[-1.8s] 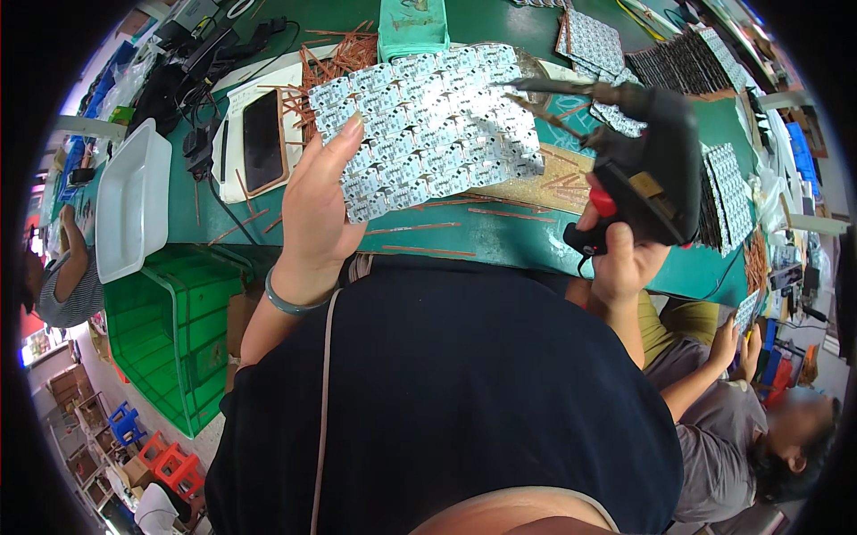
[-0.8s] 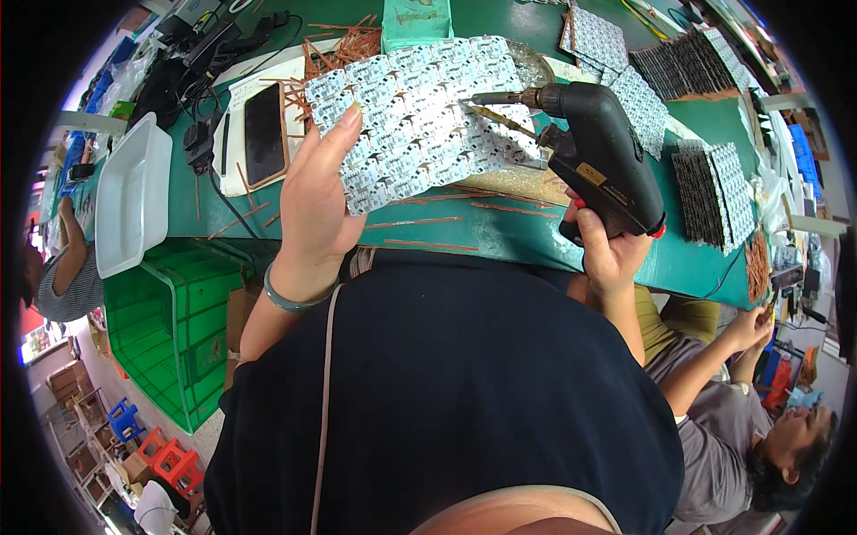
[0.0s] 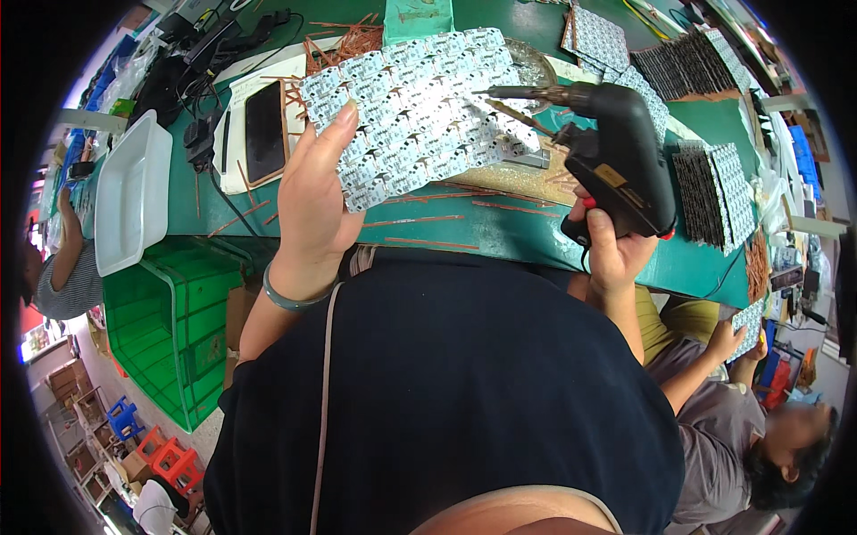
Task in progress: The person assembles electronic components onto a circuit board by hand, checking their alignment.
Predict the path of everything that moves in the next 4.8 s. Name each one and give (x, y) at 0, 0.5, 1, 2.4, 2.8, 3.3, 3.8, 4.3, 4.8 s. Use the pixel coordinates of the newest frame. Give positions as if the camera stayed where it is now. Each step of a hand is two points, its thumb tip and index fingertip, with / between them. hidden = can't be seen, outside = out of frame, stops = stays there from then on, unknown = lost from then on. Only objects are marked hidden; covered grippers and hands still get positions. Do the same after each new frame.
black soldering gun with red trigger: (621, 158) (609, 154) (602, 152) (644, 156) (643, 152) (592, 116) (622, 155) (600, 162) (602, 162)
pale blue snap-apart circuit board panel: (418, 115) (419, 118) (421, 117) (415, 111) (412, 110) (402, 105) (392, 101) stops
right hand: (581, 212)/(608, 169) (583, 209)/(604, 166) (571, 207)/(601, 167) (614, 207)/(622, 164) (612, 202)/(623, 162) (597, 129)/(579, 123) (615, 206)/(606, 163) (591, 220)/(591, 175) (592, 220)/(594, 172)

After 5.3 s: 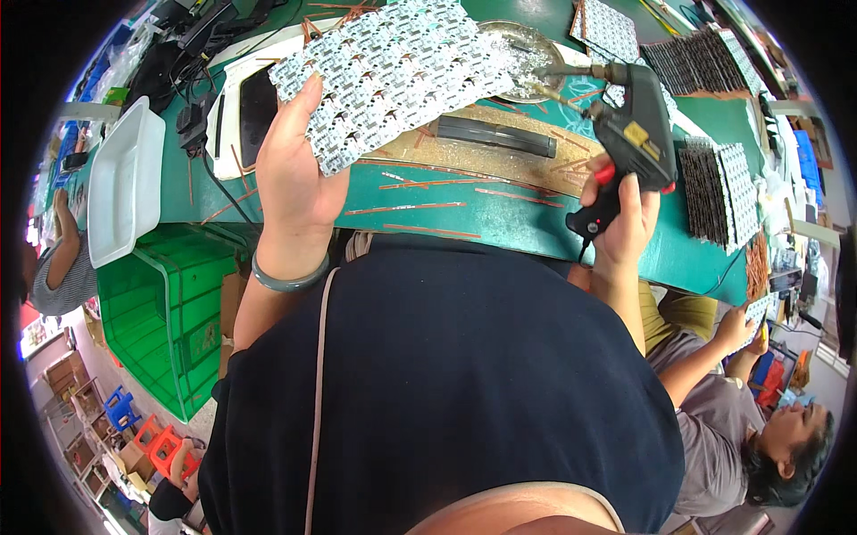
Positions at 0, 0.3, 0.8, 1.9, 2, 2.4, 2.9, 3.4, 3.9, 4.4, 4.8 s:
black soldering gun with red trigger: (635, 131) (593, 98) (584, 112) stops
pale blue snap-apart circuit board panel: (391, 78) (386, 67) (464, 156) (460, 152) (458, 152) (458, 155) (452, 172) (445, 174) (435, 164) (428, 159) (420, 162)
left hand: (306, 85)/(333, 57) (340, 103)/(342, 70) (421, 185)/(442, 190) (371, 95)/(431, 101) (370, 101)/(435, 103) (360, 100)/(403, 96) (385, 116)/(444, 123) (380, 143)/(426, 150) (425, 134)/(441, 129) (413, 128)/(437, 136) (395, 134)/(437, 129)
right hand: (629, 173)/(613, 151) (605, 107)/(581, 106) (601, 138)/(611, 132) (524, 142)/(502, 122) (522, 142)/(500, 121) (512, 149)/(497, 126) (499, 163)/(479, 138) (470, 161)/(442, 143) (481, 132)/(453, 166) (449, 177)/(455, 144) (422, 199)/(434, 146)

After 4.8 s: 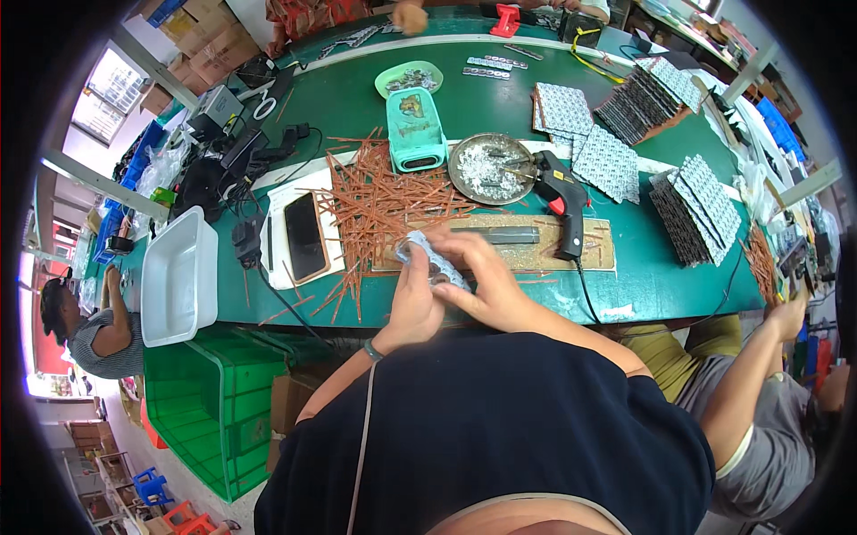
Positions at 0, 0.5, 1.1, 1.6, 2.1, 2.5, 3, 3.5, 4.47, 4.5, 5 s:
pale blue snap-apart circuit board panel: (435, 263) (462, 293) (473, 287) (471, 293) (480, 287) (475, 282) (468, 279) (472, 261) (454, 205) (443, 204) (405, 213)
left hand: (413, 244)/(444, 236) (449, 311)/(452, 270) (453, 306)/(457, 272) (451, 308)/(455, 278) (472, 307)/(474, 269) (461, 258)/(491, 293) (454, 259)/(485, 292) (455, 279)/(458, 249) (188, 253)/(185, 250) (166, 263)/(163, 262) (284, 205)/(283, 187)
right hand: (441, 292)/(443, 250) (483, 308)/(461, 272) (499, 304)/(494, 271) (499, 306)/(493, 278) (498, 302)/(492, 275) (508, 221)/(475, 248) (498, 220)/(473, 254) (498, 263)/(495, 239) (459, 219)/(447, 199) (451, 216)/(439, 196) (397, 220)/(398, 208)

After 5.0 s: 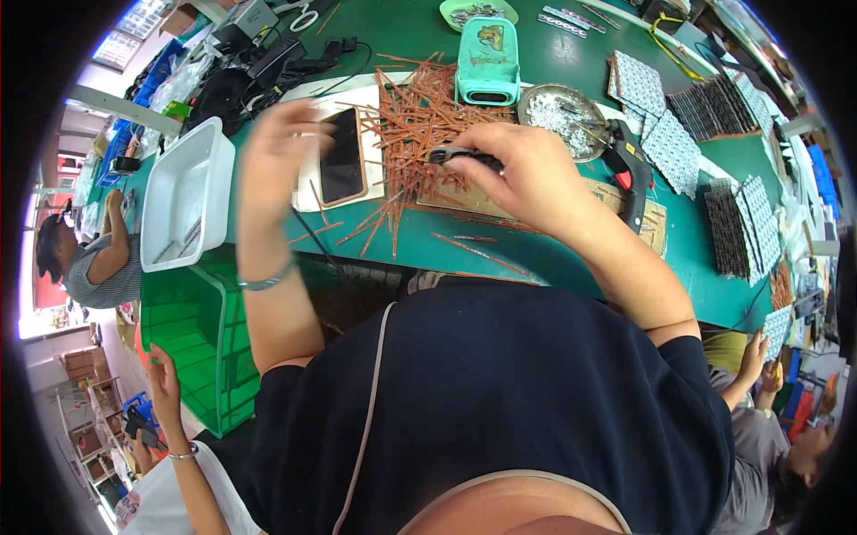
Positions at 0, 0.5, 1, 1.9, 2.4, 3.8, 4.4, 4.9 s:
pale blue snap-apart circuit board panel: (466, 158) (299, 156) (189, 186) (189, 186) hidden hidden hidden hidden
pale blue snap-apart circuit board panel: (671, 152) (671, 152) (671, 152) (671, 152) (658, 140) (535, 173) (543, 195) (540, 189)
left hand: (320, 130)/(318, 109) (310, 201)/(318, 195) (319, 191)/(316, 163) (355, 183)/(365, 171) (389, 192)/(401, 180) (485, 182)/(500, 155) (479, 200)/(501, 169) (449, 185)/(476, 160)
right hand: (463, 165)/(465, 151) (256, 146)/(265, 165) (314, 204)/(312, 198) (646, 77)/(656, 75) (643, 163)/(672, 132) (575, 223)/(600, 184) (611, 195)/(600, 158) (624, 195)/(597, 163)

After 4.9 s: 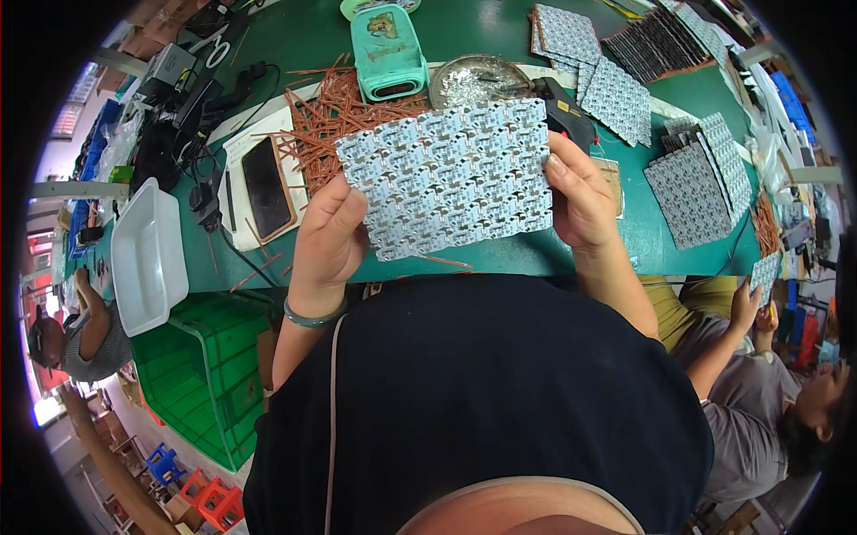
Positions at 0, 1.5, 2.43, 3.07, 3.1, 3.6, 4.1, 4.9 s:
pale blue snap-apart circuit board panel: (449, 178) (458, 182) (444, 194) (450, 177) (455, 186) (427, 184) (433, 184) (450, 150)
left hand: (354, 196)/(382, 160) (336, 171)/(376, 150) (352, 168)/(394, 151) (331, 162)/(372, 141) (324, 161)/(367, 140) (346, 183)/(389, 165) (329, 177)/(384, 163) (308, 110)/(373, 88)
right hand: (553, 163)/(519, 133) (543, 157)/(514, 127) (551, 151)/(517, 124) (530, 185)/(525, 149) (530, 190)/(531, 160) (541, 160)/(525, 134) (534, 169)/(518, 139) (505, 119)/(503, 95)

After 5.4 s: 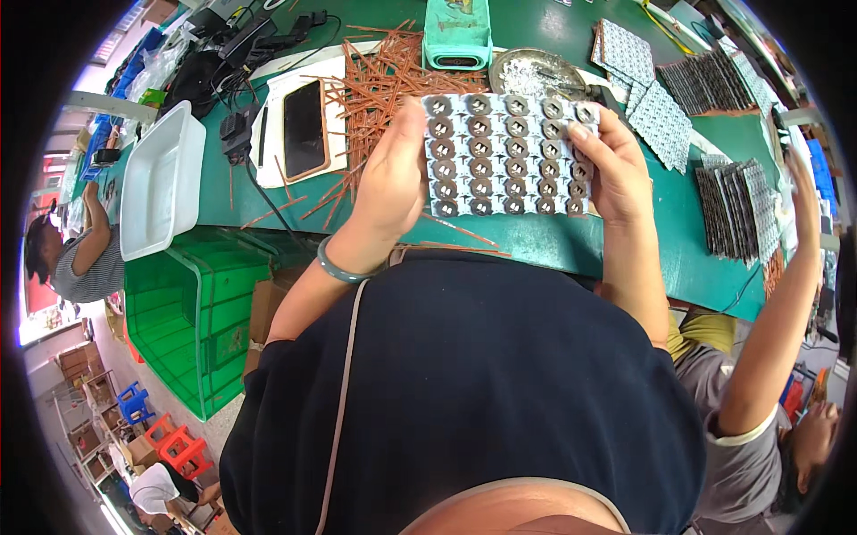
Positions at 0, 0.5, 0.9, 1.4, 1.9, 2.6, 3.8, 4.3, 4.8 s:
pale blue snap-apart circuit board panel: (509, 154) (492, 166) (486, 183) (474, 195) (462, 177) (468, 203) (502, 215) (484, 202) (477, 187)
left hand: (423, 113)/(463, 104) (420, 105)/(452, 115) (459, 143)/(477, 143) (481, 173)/(488, 153) (455, 141)/(465, 139) (466, 227)/(471, 176) (491, 236)/(494, 197) (473, 174)/(509, 212) (461, 159)/(503, 204)
right hand: (578, 126)/(563, 107) (533, 139)/(532, 123) (506, 158)/(508, 139) (491, 155)/(484, 165) (482, 167)/(474, 155) (499, 226)/(488, 182) (515, 229)/(516, 196) (547, 161)/(510, 162) (536, 148)/(501, 146)

